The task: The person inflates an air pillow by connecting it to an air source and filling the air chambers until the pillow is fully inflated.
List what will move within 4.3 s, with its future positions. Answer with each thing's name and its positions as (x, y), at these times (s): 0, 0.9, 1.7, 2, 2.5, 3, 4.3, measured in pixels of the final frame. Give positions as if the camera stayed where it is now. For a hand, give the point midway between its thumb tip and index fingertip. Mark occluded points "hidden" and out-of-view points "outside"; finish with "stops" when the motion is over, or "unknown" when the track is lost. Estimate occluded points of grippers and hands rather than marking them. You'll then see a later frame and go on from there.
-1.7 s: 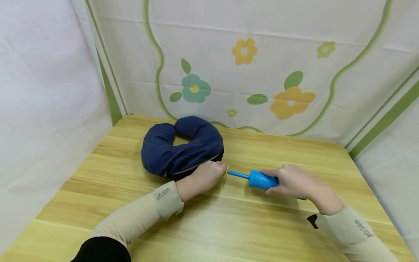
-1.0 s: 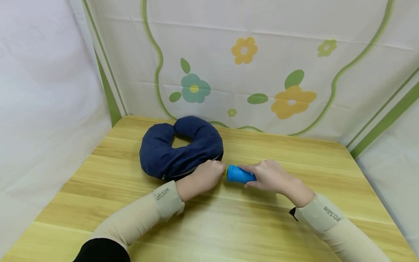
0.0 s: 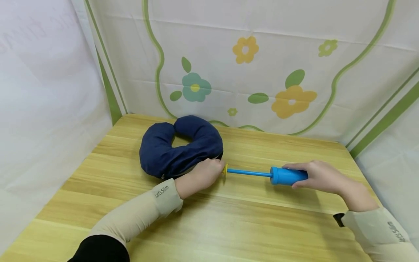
blue hand pump with yellow nozzle: (282, 176) (246, 178) (269, 180) (285, 182) (280, 181) (261, 175) (271, 174)
left hand: (220, 171) (224, 175) (225, 175) (225, 177) (227, 178) (226, 176) (228, 175)
right hand: (289, 179) (249, 182) (274, 182) (291, 184) (285, 183) (264, 178) (276, 176)

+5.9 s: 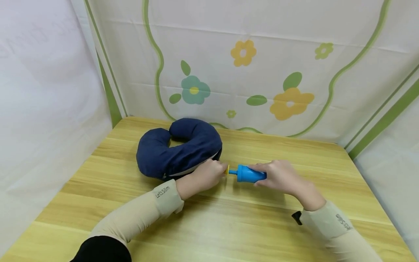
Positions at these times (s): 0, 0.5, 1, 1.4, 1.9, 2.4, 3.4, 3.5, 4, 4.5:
navy U-shaped inflatable neck pillow: (185, 152) (184, 153) (186, 152) (185, 151) (186, 151) (186, 148) (184, 138) stops
left hand: (225, 176) (226, 175) (228, 174) (230, 171) (231, 171) (218, 161) (206, 153) (206, 153) (205, 152) (205, 150)
right hand: (252, 178) (244, 176) (248, 176) (240, 173) (235, 173) stops

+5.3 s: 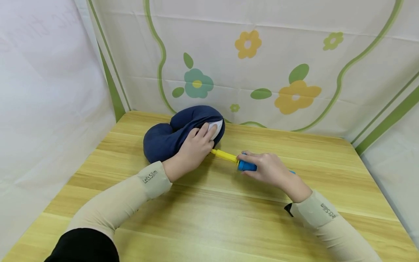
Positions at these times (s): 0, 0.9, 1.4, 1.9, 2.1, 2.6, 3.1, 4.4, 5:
blue hand pump with yellow nozzle: (250, 166) (263, 162) (274, 157) (297, 154) (306, 155) (318, 159) (320, 160) (323, 162) (330, 163)
left hand: (207, 144) (197, 140) (201, 143) (203, 146) (204, 150) (205, 152) (205, 152) stops
right hand: (240, 167) (254, 166) (266, 159) (289, 150) (298, 151) (311, 155) (314, 155) (321, 148) (262, 149)

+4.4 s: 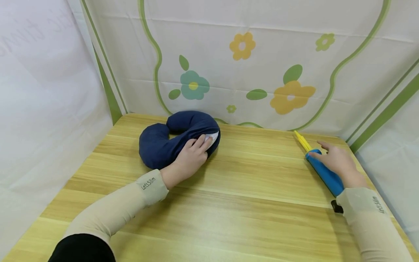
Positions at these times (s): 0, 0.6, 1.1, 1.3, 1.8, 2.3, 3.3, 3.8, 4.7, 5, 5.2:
navy U-shaped inflatable neck pillow: (183, 140) (183, 136) (182, 135) (181, 135) (181, 133) (181, 132) (181, 130) (181, 129) (184, 133) stops
left hand: (201, 152) (199, 151) (199, 151) (200, 151) (200, 150) (200, 148) (200, 130) (198, 128) (205, 132) stops
right hand: (316, 147) (258, 149) (211, 162) (206, 162) (203, 157) (204, 153) (202, 147) (202, 145) (203, 149) stops

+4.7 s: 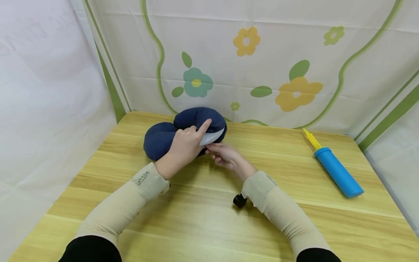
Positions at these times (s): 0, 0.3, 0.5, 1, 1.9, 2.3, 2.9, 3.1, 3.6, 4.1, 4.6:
navy U-shaped inflatable neck pillow: (187, 131) (188, 132) (187, 131) (188, 131) (188, 131) (189, 131) (189, 131) (190, 131) (191, 130) (193, 138) (197, 146)
left hand: (208, 130) (208, 132) (205, 131) (206, 132) (207, 133) (207, 132) (207, 133) (206, 132) (206, 130) (211, 139) (216, 151)
right hand: (206, 147) (204, 150) (204, 148) (203, 148) (202, 150) (203, 148) (203, 148) (203, 147) (205, 145) (208, 153) (220, 156)

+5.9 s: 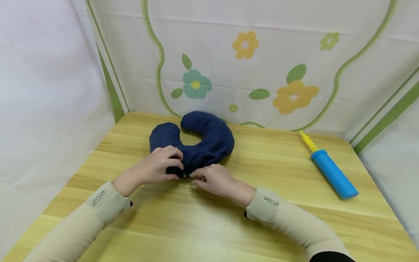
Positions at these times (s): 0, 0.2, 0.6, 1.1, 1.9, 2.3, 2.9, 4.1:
left hand: (179, 175) (178, 175) (178, 175) (180, 175) (183, 173) (182, 175) (192, 181) (208, 169)
right hand: (190, 181) (185, 176) (186, 177) (188, 177) (195, 174) (207, 173) (222, 169) (231, 164)

